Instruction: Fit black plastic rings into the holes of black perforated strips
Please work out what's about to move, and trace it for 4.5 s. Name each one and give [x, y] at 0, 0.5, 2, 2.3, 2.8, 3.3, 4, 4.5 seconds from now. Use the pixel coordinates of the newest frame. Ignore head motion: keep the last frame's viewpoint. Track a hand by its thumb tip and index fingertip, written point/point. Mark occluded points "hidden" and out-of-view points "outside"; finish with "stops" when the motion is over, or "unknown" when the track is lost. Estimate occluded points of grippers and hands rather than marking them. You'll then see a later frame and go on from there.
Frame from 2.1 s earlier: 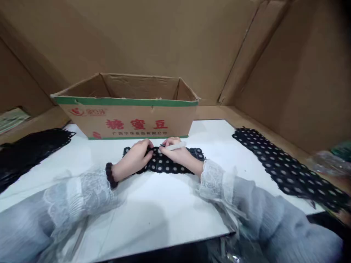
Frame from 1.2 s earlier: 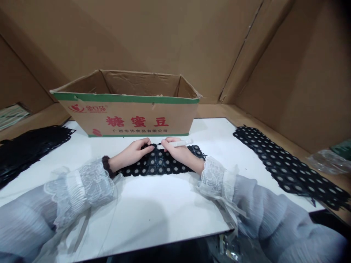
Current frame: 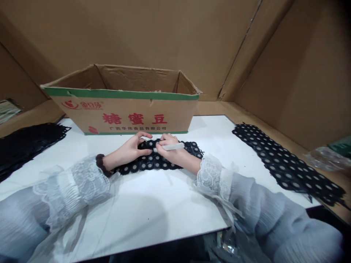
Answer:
white pen-shaped tool: [171, 148] [176, 140] [183, 138] [183, 138] [178, 141] [170, 151] [181, 138] [174, 149]
left hand: [152, 150]/[152, 138] [150, 149]/[153, 139] [148, 152]/[156, 148] [147, 150]/[156, 146] [152, 151]/[153, 150] [162, 143]/[158, 147] [161, 149]/[157, 150] [160, 147]/[159, 148]
right hand: [157, 145]/[164, 153] [164, 141]/[171, 149] [167, 140]/[164, 146] [168, 138]/[165, 145] [163, 141]/[164, 150] [159, 142]/[163, 146] [168, 139]/[176, 149] [162, 142]/[165, 149]

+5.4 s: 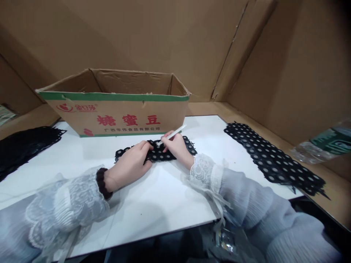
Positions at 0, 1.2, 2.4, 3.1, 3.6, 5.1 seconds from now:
white pen-shaped tool: [172, 134] [163, 136] [163, 140] [168, 135] [173, 142] [176, 139]
left hand: [147, 159]/[153, 151] [147, 153]/[145, 152] [147, 155]/[145, 155] [147, 145]/[147, 138] [143, 142]/[149, 137] [156, 146]/[153, 146]
right hand: [161, 138]/[165, 138] [157, 147]/[160, 144] [156, 149]/[160, 147] [157, 140]/[163, 139] [158, 140]/[165, 148] [160, 140]/[168, 148]

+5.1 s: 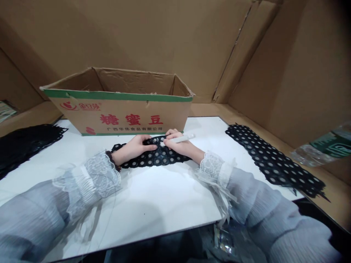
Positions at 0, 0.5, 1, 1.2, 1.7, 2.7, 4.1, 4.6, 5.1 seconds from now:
white pen-shaped tool: [178, 140] [174, 145] [176, 141] [175, 142] [174, 147] [174, 147] [172, 148] [177, 147] [175, 150]
black perforated strip: [155, 153] [154, 151] [153, 151] [153, 151] [153, 150] [154, 150] [154, 145] [155, 147] [150, 150]
left hand: [158, 147]/[155, 146] [159, 146]/[155, 147] [157, 144]/[155, 143] [158, 144]/[156, 142] [156, 149]/[155, 141] [150, 151]/[152, 140] [155, 145]/[154, 139] [151, 134]/[149, 122] [133, 114]/[128, 108]
right hand: [163, 140]/[171, 149] [160, 142]/[164, 148] [163, 143]/[171, 153] [162, 145]/[168, 154] [161, 147]/[167, 154] [160, 146]/[164, 154] [160, 143]/[164, 150] [162, 144]/[166, 152] [161, 147]/[166, 154]

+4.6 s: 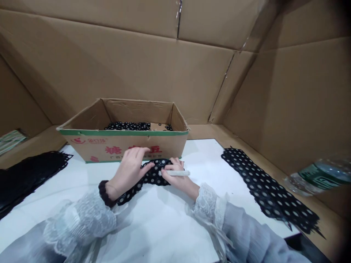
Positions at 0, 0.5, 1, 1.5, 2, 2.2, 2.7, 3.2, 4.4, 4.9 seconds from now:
white pen-shaped tool: [175, 173] [174, 176] [174, 177] [174, 178] [174, 178] [174, 178] [174, 178] [175, 177] [172, 163] [170, 163]
black perforated strip: [154, 174] [150, 177] [149, 179] [148, 179] [148, 179] [148, 179] [148, 179] [149, 178] [155, 175] [155, 175]
open cardboard box with green trim: [128, 133] [129, 134] [123, 126] [121, 125] [121, 125] [121, 125] [121, 125] [125, 133] stops
left hand: [151, 163]/[150, 151] [135, 144]/[131, 139] [132, 162]/[130, 159] [131, 166]/[132, 162] [131, 167]/[133, 161] [131, 166]/[132, 162] [131, 164]/[131, 160] [135, 148]/[132, 143] [152, 185]/[151, 182] [150, 180]/[150, 183]
right hand: [162, 170]/[165, 178] [160, 173]/[165, 180] [161, 174]/[165, 180] [162, 173]/[164, 180] [161, 174]/[164, 180] [162, 174]/[164, 180] [162, 174]/[165, 181] [162, 172]/[166, 179] [162, 165]/[165, 168] [164, 168]/[168, 166]

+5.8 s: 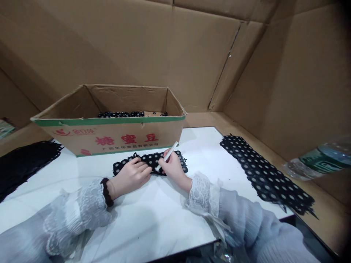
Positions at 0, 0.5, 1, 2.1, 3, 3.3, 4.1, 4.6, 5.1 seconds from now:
white pen-shaped tool: [168, 155] [168, 155] [170, 150] [173, 150] [176, 152] [176, 155] [175, 156] [175, 161] [176, 158]
black perforated strip: [152, 162] [151, 162] [146, 167] [152, 167] stops
left hand: [150, 172]/[147, 177] [150, 172]/[147, 174] [123, 174]/[132, 165] [151, 156]/[155, 155] [154, 153]/[152, 154] [155, 160]/[154, 153] [154, 159]/[154, 149] [153, 168]/[158, 150] [155, 166]/[158, 151]
right hand: [161, 160]/[164, 157] [161, 159]/[165, 157] [162, 152]/[166, 155] [166, 148]/[167, 157] [165, 153]/[169, 160] [166, 157]/[169, 164] [164, 155]/[167, 163] [163, 161]/[166, 168] [164, 161]/[167, 167]

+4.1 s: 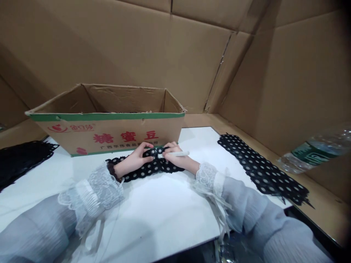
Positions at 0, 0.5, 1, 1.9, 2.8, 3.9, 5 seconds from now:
white pen-shaped tool: [175, 154] [175, 158] [176, 155] [172, 156] [174, 145] [170, 148] [173, 151]
black perforated strip: [153, 164] [153, 164] [153, 165] [153, 160] [150, 157] stops
left hand: [154, 157]/[153, 148] [154, 166]/[157, 149] [155, 164]/[158, 149] [155, 159]/[155, 147] [156, 169]/[151, 169] [153, 162]/[149, 168] [156, 166]/[154, 169]
right hand: [164, 153]/[167, 161] [163, 159]/[166, 166] [164, 159]/[167, 165] [160, 154]/[163, 159] [166, 146]/[166, 148] [163, 154]/[165, 152] [169, 154]/[170, 152]

